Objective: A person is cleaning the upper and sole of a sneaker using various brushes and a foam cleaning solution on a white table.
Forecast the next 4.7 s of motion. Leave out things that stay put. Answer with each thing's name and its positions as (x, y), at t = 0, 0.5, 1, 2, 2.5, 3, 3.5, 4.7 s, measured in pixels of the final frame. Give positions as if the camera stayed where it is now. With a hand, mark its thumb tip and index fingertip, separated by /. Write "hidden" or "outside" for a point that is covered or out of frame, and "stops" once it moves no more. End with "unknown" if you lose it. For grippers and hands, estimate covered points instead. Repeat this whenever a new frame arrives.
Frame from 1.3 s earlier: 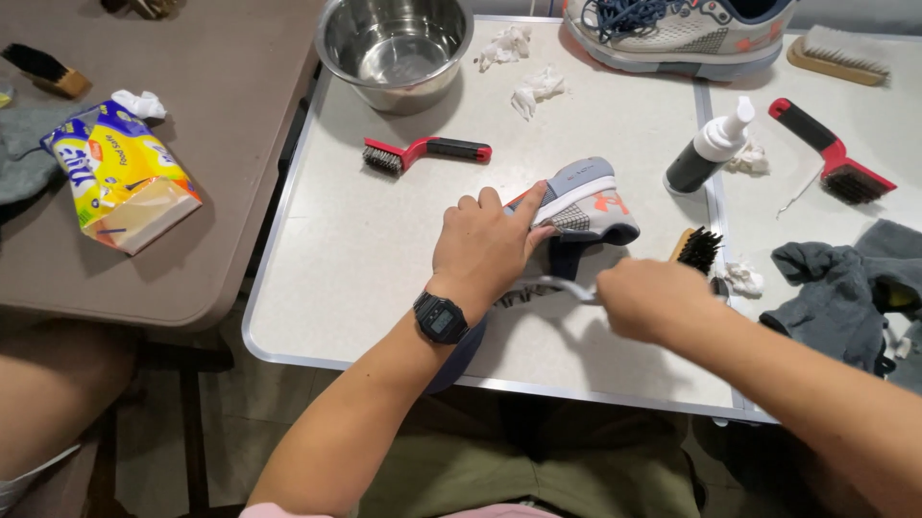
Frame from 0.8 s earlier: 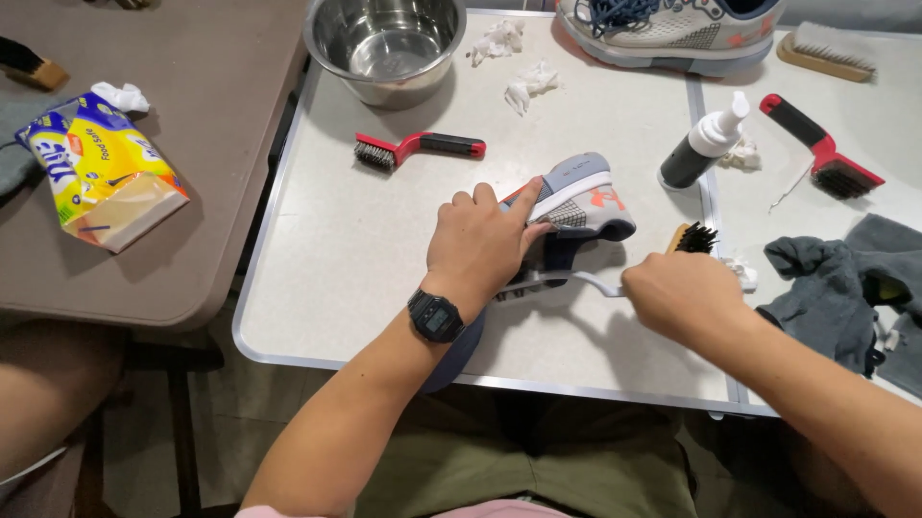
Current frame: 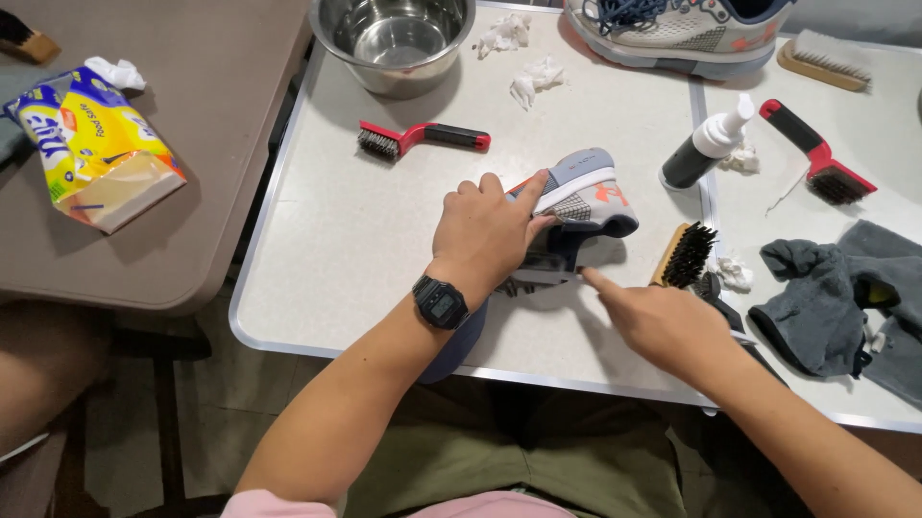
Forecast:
grey long-handled scrub brush: (579, 278) (580, 286) (555, 294) (586, 267) (551, 299) (590, 283) (573, 289) (598, 277)
left hand: (545, 216)/(536, 175) (546, 220)/(538, 178) (544, 219)/(536, 177) (548, 220)/(539, 177) (546, 221)/(539, 178) (547, 223)/(537, 178) (541, 219)/(534, 177) (560, 340)/(514, 279)
right hand: (609, 305)/(588, 276) (611, 314)/(586, 283) (595, 328)/(573, 299) (602, 318)/(591, 269) (583, 340)/(570, 291) (617, 329)/(597, 282) (605, 326)/(588, 294) (603, 333)/(595, 280)

